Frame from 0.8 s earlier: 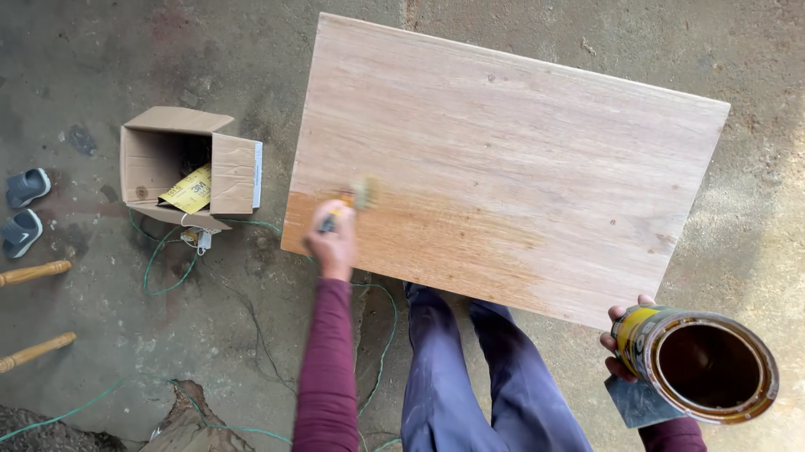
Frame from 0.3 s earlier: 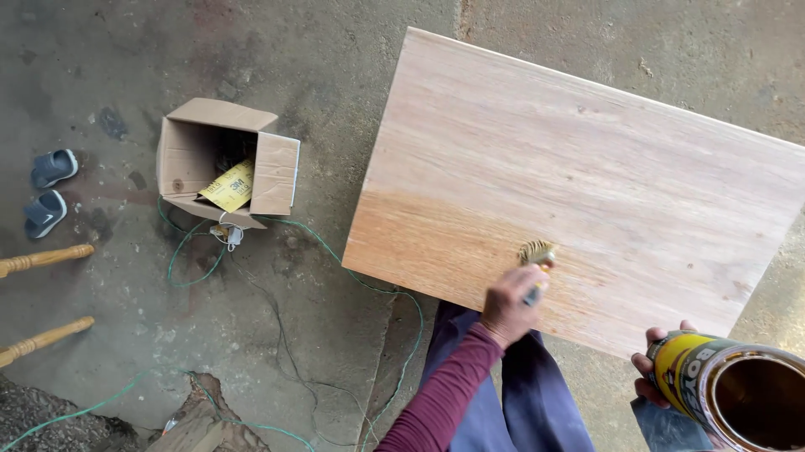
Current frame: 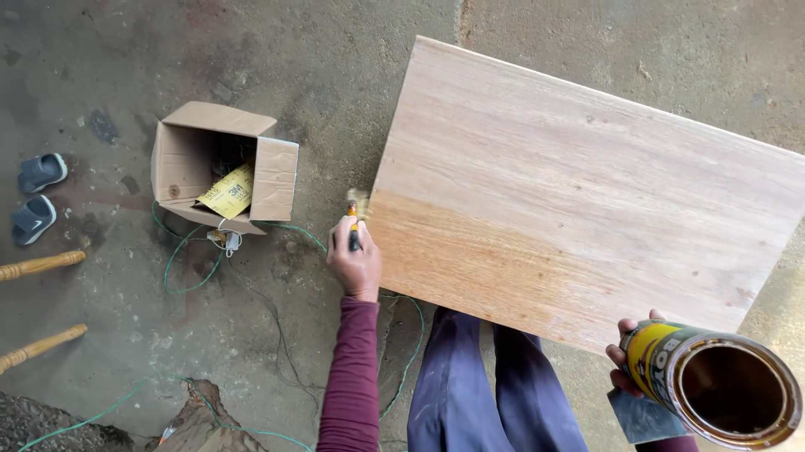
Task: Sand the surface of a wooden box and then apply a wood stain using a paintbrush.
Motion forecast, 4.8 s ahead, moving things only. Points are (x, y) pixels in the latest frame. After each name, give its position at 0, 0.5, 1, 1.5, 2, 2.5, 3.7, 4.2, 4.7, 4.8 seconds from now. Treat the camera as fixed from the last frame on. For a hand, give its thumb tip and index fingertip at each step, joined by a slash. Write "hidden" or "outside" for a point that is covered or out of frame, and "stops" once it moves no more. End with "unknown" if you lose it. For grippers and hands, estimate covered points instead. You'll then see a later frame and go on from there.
paintbrush with yellow and black handle: (355, 220) (437, 269) (535, 290) (399, 172) (500, 204) (551, 230) (415, 124) outside outside outside
yellow can of wood stain: (714, 383) (722, 383) (752, 397) (791, 406) (753, 381) (725, 363) (748, 368) (655, 327) (696, 362) (697, 361)
gray sandpaper piece: (644, 418) (656, 421) (687, 435) (715, 438) (682, 415) (658, 398) (707, 415) (648, 392) (689, 427) (691, 425)
left hand: (368, 225)/(360, 216) (439, 276)/(437, 269) (550, 322)/(552, 300) (412, 180)/(410, 174) (501, 205)/(498, 202) (555, 256)/(563, 235) (420, 131)/(416, 123) outside outside outside
right hand: (661, 315)/(637, 321) (675, 322)/(658, 311) (714, 337)/(691, 324) (763, 359)/(739, 330) (713, 321)/(695, 312) (685, 308)/(662, 305) (777, 345)/(714, 306) (697, 340)/(700, 325) (760, 358)/(744, 349) (762, 357)/(745, 348)

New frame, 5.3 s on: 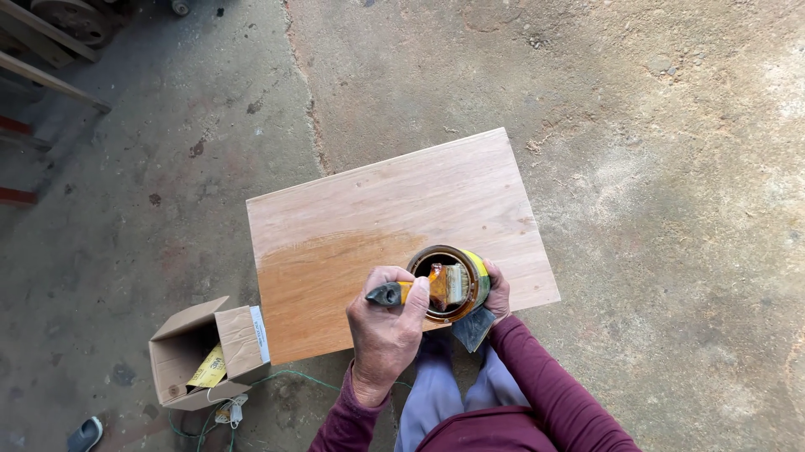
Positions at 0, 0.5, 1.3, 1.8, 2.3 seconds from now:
paintbrush with yellow and black handle: (420, 289) (413, 271) (342, 265) (335, 205) (296, 215)
yellow can of wood stain: (450, 282) (452, 279) (443, 259) (448, 248) (479, 253)
gray sandpaper piece: (473, 329) (477, 325) (459, 309) (434, 290) (450, 291)
left hand: (426, 281)/(415, 284) (408, 260)/(401, 264) (327, 253)/(323, 259) (331, 207)/(327, 208) (308, 218)/(307, 215)
right hand: (487, 261)/(475, 259) (490, 259)/(470, 254) (480, 245)/(466, 238) (457, 226)/(432, 220) (469, 229)/(449, 221)

